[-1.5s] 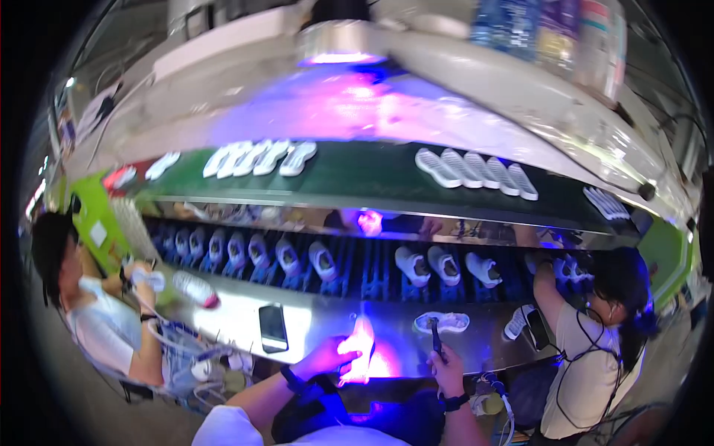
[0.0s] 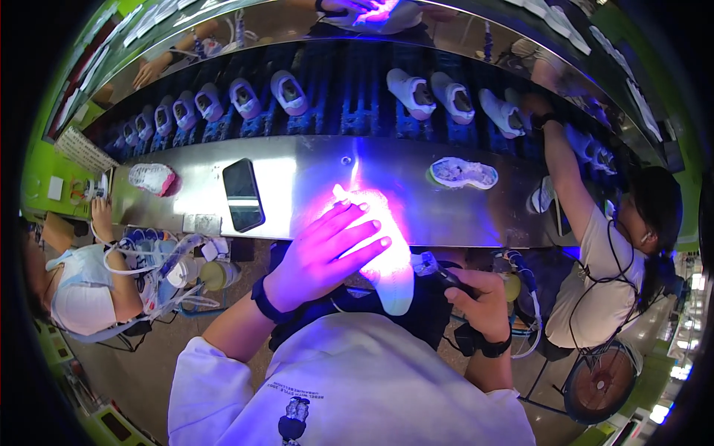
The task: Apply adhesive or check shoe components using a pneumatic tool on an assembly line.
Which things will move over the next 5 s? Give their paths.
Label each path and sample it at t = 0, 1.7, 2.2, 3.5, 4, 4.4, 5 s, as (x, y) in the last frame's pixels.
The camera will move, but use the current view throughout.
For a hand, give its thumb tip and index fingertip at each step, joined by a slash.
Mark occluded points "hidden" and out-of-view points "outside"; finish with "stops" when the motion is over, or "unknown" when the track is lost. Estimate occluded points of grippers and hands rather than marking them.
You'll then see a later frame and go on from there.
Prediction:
black glue brush tool: (444, 275) (453, 261) (438, 265) (457, 241) (463, 262) (493, 250) (494, 274)
white shoe on a last: (379, 248) (396, 262) (389, 257) (398, 243) (411, 244) (444, 231) (457, 233)
left hand: (354, 252)/(385, 241) (392, 298)/(391, 253) (390, 268)/(391, 254) (374, 229)/(403, 240) (389, 233)/(418, 246) (413, 252)/(439, 214) (426, 249)/(462, 237)
right hand: (445, 293)/(443, 272) (457, 278)/(456, 256) (437, 280)/(438, 260) (464, 259)/(460, 233) (455, 270)/(457, 248) (490, 268)/(494, 245) (492, 291)/(494, 266)

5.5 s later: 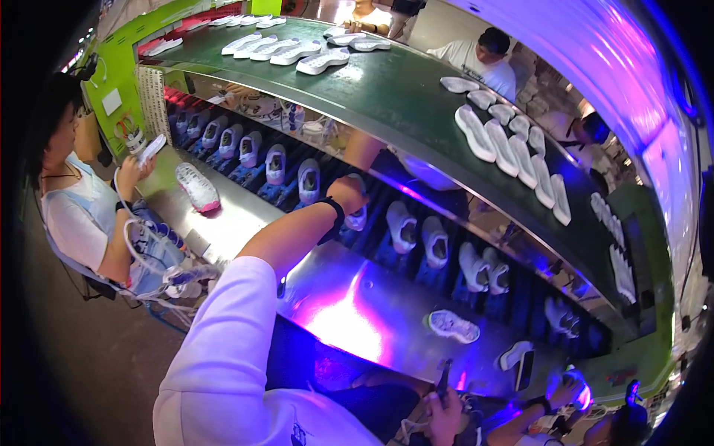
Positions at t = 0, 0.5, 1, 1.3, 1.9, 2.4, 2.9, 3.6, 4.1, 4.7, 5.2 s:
black glue brush tool: (444, 379) (450, 370) (451, 373) (455, 379) (443, 377) (449, 391) (445, 395) (433, 414) (417, 419) (434, 410) (442, 405)
white shoe on a last: (355, 210) (342, 202) stops
white shoe on a last: (402, 226) (405, 232) (392, 230) (375, 220) stops
white shoe on a last: (435, 242) (435, 242) (435, 242) (441, 254) (396, 328) (423, 388) (415, 403) (416, 393) (403, 384) (406, 386) (410, 390)
left hand: (365, 199)/(354, 191) (416, 214)/(413, 211) (388, 213)/(385, 209) (441, 222)/(433, 215) (370, 333)/(370, 298) (390, 378)/(409, 359) (390, 399)/(411, 402) (391, 389)/(414, 389) (369, 376)/(402, 370) (376, 387)/(400, 367) (391, 409)/(408, 377)
right hand: (432, 396)/(438, 385) (437, 388)/(446, 377) (440, 384)/(446, 373) (446, 389)/(455, 380) (434, 388)/(442, 378) (441, 403)/(450, 386) (440, 407)/(451, 388) (430, 425)/(434, 407) (410, 430)/(410, 413) (430, 421)/(438, 404) (433, 415)/(439, 398)

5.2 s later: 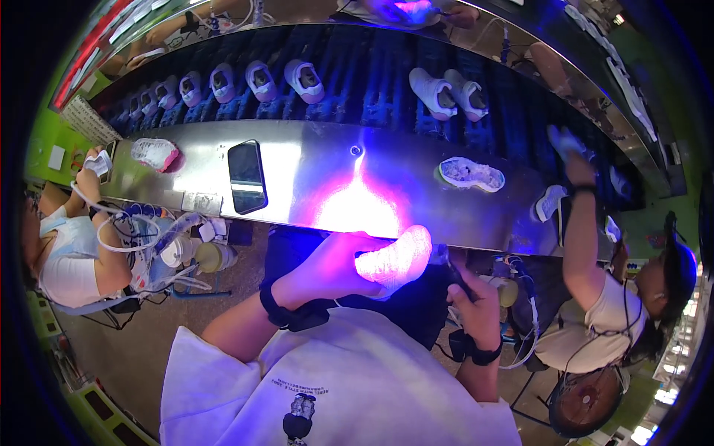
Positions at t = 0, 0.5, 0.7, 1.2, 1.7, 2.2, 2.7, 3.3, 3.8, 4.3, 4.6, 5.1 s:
black glue brush tool: (456, 274) (433, 252) (425, 254) (443, 274) (457, 298) (438, 272) (437, 255) (465, 259) (495, 290) (479, 270) (495, 238) (491, 240)
white shoe on a last: (396, 261) (372, 260) (366, 256) (394, 278) (399, 247) (356, 236) (374, 246) (429, 266) (421, 242) (425, 228) (374, 113) (328, 85)
white shoe on a last: (432, 93) (432, 93) (432, 93) (432, 93) (432, 93) (432, 93) (432, 93) (432, 93) (432, 93) (432, 93) (432, 93) (402, 96)
left hand: (383, 295)/(395, 244) (363, 298)/(371, 250) (358, 289)/(369, 249) (393, 278)/(395, 262) (406, 260)/(391, 251) (349, 223)/(359, 236) (343, 227)/(371, 244) (406, 241)/(427, 251) (399, 249)/(432, 251) (403, 241)/(433, 235) (381, 115)/(357, 101) (381, 68)/(373, 65)
right hand: (448, 291)/(450, 266) (429, 272)/(429, 240) (427, 276)/(421, 246) (440, 292)/(442, 267) (454, 316)/(453, 292) (439, 289)/(439, 261) (445, 274)/(443, 243) (461, 277)/(468, 251) (495, 304)/(505, 273) (474, 286)/(478, 260) (490, 259)/(492, 240) (487, 260)/(491, 244)

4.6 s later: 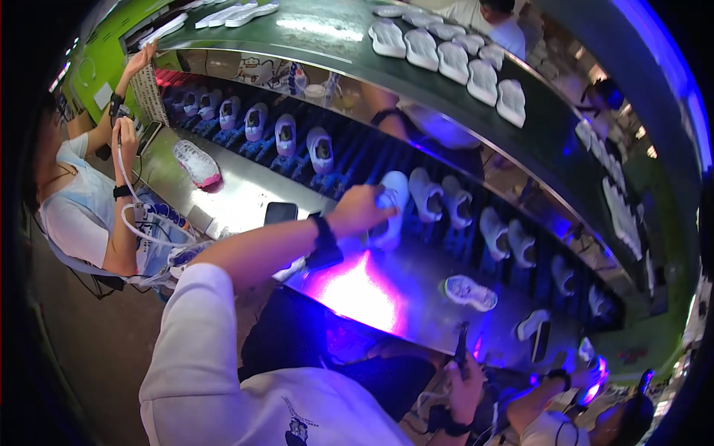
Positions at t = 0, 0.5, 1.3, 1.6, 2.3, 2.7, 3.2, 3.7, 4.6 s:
black glue brush tool: (462, 348) (459, 348) (474, 349) (472, 361) (474, 350) (464, 378) (450, 379) (453, 388) (443, 388)
white shoe on a last: (389, 210) (359, 167) stops
white shoe on a last: (425, 194) (422, 194) (404, 187) stops
white shoe on a last: (457, 201) (457, 201) (477, 216) (456, 209) (436, 334) (449, 397) (454, 383) (459, 372) (413, 364)
left hand: (394, 215)/(379, 193) (412, 162)/(406, 156) (456, 187)/(459, 178) (444, 194)/(436, 179) (393, 327)/(394, 293) (404, 376)/(431, 371) (408, 370)/(433, 368) (408, 357)/(437, 350) (379, 354)/(406, 335)
right hand: (450, 365)/(459, 349) (449, 364)/(458, 351) (463, 361)/(471, 351) (461, 372)/(471, 360) (462, 365)/(475, 346) (456, 391)/(470, 369) (442, 395)/(451, 374) (445, 400)/(451, 380) (440, 402)/(448, 381)

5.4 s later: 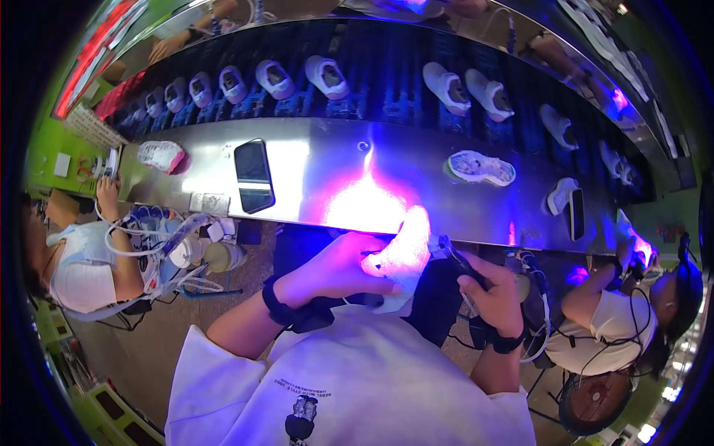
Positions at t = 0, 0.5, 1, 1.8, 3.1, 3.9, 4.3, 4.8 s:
black glue brush tool: (460, 261) (436, 284) (452, 290) (449, 252) (492, 237) (485, 202) (486, 200) (494, 202)
white shoe on a last: (402, 259) (376, 252) (382, 240) (386, 247) (359, 87) (348, 75) stops
white shoe on a last: (446, 87) (446, 87) (446, 87) (446, 87) (446, 87) (412, 89) (399, 80) (399, 80)
white shoe on a last: (489, 94) (489, 94) (489, 94) (489, 94) (489, 94) (489, 94) (482, 90) (434, 199)
left hand: (397, 293)/(401, 258) (380, 262)/(378, 244) (385, 237)/(361, 210) (363, 232)/(391, 255) (368, 71)/(352, 69) (408, 73)/(394, 74) (468, 89)/(450, 93) (381, 217)/(386, 178)
right hand: (459, 282)/(456, 255) (437, 303)/(433, 278) (453, 309)/(451, 281) (455, 270)/(450, 239) (486, 260)/(492, 236) (479, 221)/(489, 203) (477, 216)/(488, 199) (487, 219)/(494, 203)

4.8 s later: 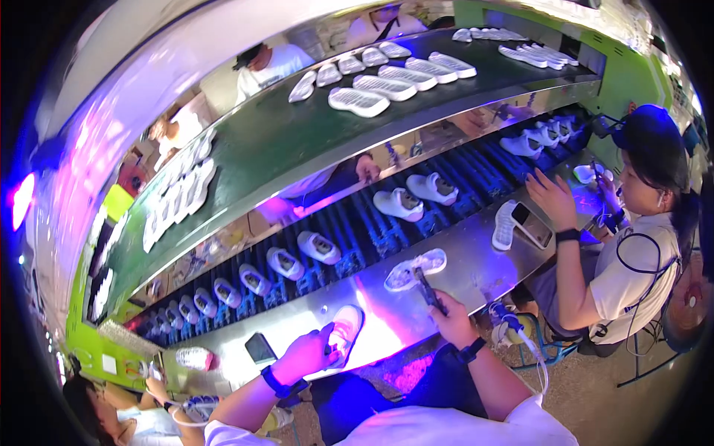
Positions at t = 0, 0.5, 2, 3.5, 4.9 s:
black glue brush tool: (428, 291) (421, 341) (446, 366) (429, 345) (437, 365)
white shoe on a last: (343, 334) (328, 372) (355, 373) (367, 373) (343, 366)
left hand: (340, 356)/(332, 328) (356, 376)/(336, 344) (358, 377)/(368, 359) (384, 393)/(374, 356) (361, 359)/(369, 360)
right hand: (430, 309)/(430, 292) (427, 356)/(422, 335) (447, 380)/(439, 365) (433, 358)/(424, 340) (445, 379)/(435, 359)

